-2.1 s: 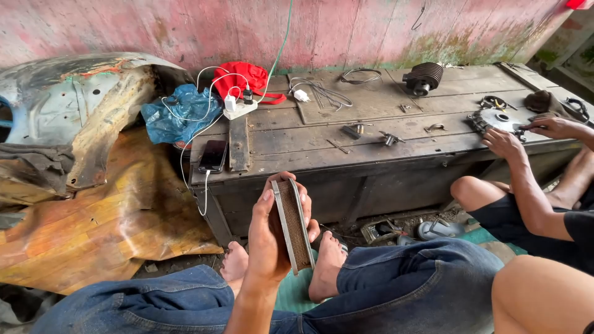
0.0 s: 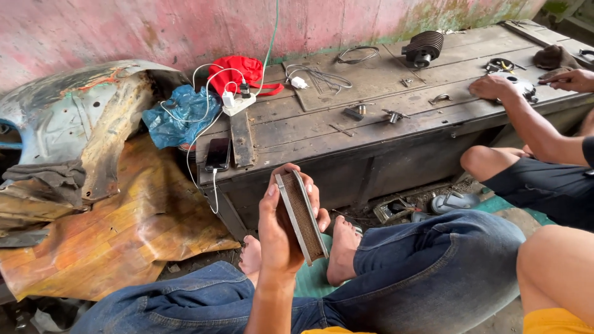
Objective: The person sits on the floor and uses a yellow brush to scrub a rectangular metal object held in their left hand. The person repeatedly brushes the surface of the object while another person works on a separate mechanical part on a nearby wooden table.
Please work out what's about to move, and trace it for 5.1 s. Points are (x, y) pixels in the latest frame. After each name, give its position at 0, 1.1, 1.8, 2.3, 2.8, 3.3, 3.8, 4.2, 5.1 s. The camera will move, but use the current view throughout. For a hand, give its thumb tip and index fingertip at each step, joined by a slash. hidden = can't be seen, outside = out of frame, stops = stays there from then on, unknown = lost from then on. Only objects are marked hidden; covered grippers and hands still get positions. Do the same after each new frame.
metal-framed brown air filter: (301, 217) (298, 217) (297, 211) (299, 210) (305, 206) (321, 215) (326, 224) (328, 230) (323, 215)
yellow brush: hidden hidden hidden hidden (392, 137) (373, 158) (371, 154) (368, 163) (379, 154)
left hand: (276, 185)/(295, 170) (277, 184)/(296, 173) (278, 181)/(296, 167) (274, 178)/(291, 163) (283, 175)/(297, 166) (306, 178)/(324, 172) (320, 185)/(337, 177) (326, 188)/(343, 181) (314, 179)/(327, 173)

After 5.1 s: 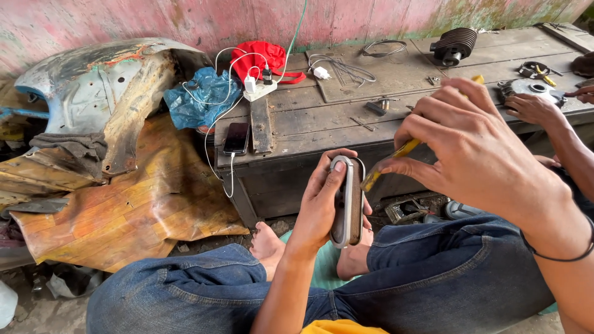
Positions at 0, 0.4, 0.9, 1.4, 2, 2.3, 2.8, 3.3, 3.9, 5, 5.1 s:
metal-framed brown air filter: (349, 201) (351, 207) (349, 207) (348, 208) (348, 210) stops
yellow brush: (415, 142) (399, 156) (397, 158) (387, 173) (394, 166) (397, 164) (389, 175) (388, 181) (398, 162) (406, 159) (396, 174)
left hand: (343, 163)/(356, 159) (347, 166)/(361, 164) (348, 167)/(360, 167) (347, 166)/(361, 166) (348, 168)/(364, 168) stops
right hand: (385, 173)/(403, 144) (371, 180)/(387, 159) (369, 184)/(386, 162) (363, 202)/(377, 176) (365, 196)/(379, 174) (365, 198)/(382, 172) (363, 201)/(380, 176) (363, 204)/(382, 181) (366, 188)/(385, 169) (369, 184)/(386, 169) (365, 192)/(383, 177)

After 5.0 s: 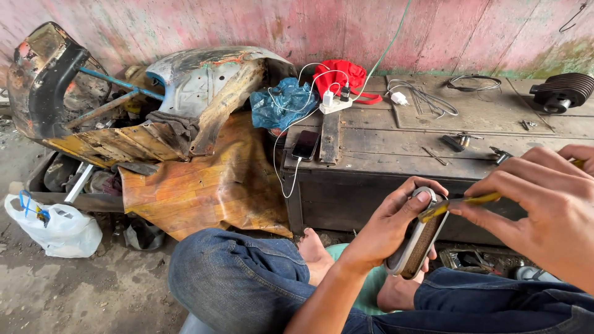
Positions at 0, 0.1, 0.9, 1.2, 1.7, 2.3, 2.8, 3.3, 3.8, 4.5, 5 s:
metal-framed brown air filter: (418, 234) (414, 236) (402, 246) stops
yellow brush: (494, 196) (479, 209) (457, 220) (454, 219) (450, 226) (447, 228) (438, 237) (443, 232) (454, 221) (440, 236) (453, 217)
left hand: (429, 194)/(443, 196) (426, 196)/(441, 198) (408, 208)/(423, 210) (409, 209)/(424, 211) (413, 210)/(426, 212) (414, 212)/(427, 214) (413, 211)/(426, 214) (412, 210)/(427, 214) stops
right hand: (446, 212)/(468, 201) (440, 219)/(463, 209) (429, 234)/(452, 220) (425, 237)/(448, 219) (422, 239)/(446, 222) (423, 244)/(440, 224) (416, 252)/(436, 234) (417, 247)/(440, 231) (422, 242)/(447, 228) (415, 247)/(438, 233) (422, 238)/(443, 221)

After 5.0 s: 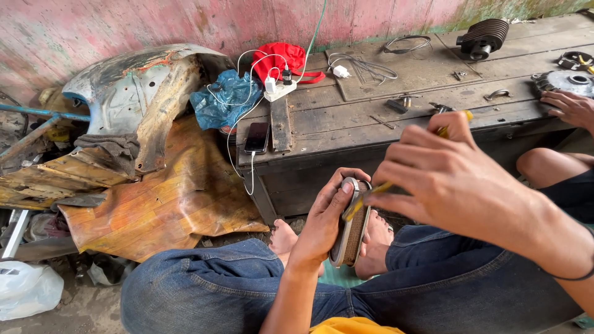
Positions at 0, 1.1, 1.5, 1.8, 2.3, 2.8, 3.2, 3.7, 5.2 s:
yellow brush: (389, 185) (378, 203) (390, 184) (389, 186) (377, 207) (387, 190) (376, 211) (389, 185) (388, 188)
right hand: (365, 212)/(381, 191) (361, 220)/(374, 202) (367, 215)/(381, 195) (363, 210)/(379, 191) (362, 222)/(373, 207) (365, 212)/(378, 197) (358, 226)/(381, 209) (366, 216)/(385, 197) (364, 215)/(385, 198)

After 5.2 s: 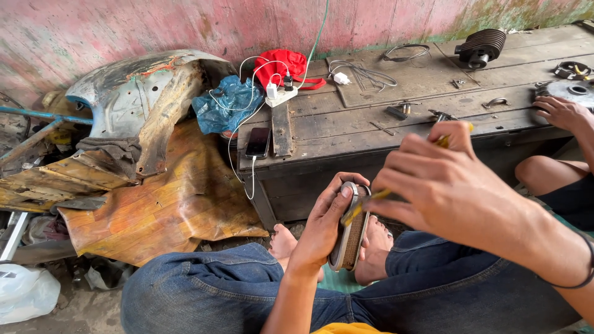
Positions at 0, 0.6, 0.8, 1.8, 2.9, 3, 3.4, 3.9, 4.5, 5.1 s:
yellow brush: (387, 192) (380, 203) (380, 205) (386, 189) (374, 212) (381, 198) (381, 197) (381, 200) (385, 192) (377, 207)
right hand: (363, 219)/(384, 202) (359, 224)/(378, 206) (359, 225)/(382, 205) (364, 221)/(378, 201) (355, 228)/(376, 210) (359, 221)/(378, 199) (358, 220)/(378, 202) (357, 221)/(378, 202) (360, 212)/(383, 194) (360, 225)/(381, 209)

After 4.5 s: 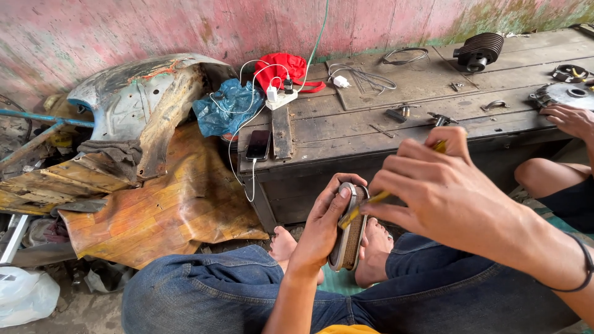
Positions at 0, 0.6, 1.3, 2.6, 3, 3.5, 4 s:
yellow brush: (385, 193) (378, 208) (379, 200) (380, 197) (373, 211) (374, 211) (372, 217)
right hand: (361, 213)/(384, 195) (361, 227)/(382, 210) (359, 221)/(378, 202) (357, 221)/(372, 204) (353, 230)/(375, 213) (355, 227)/(374, 210) (354, 232)/(378, 215)

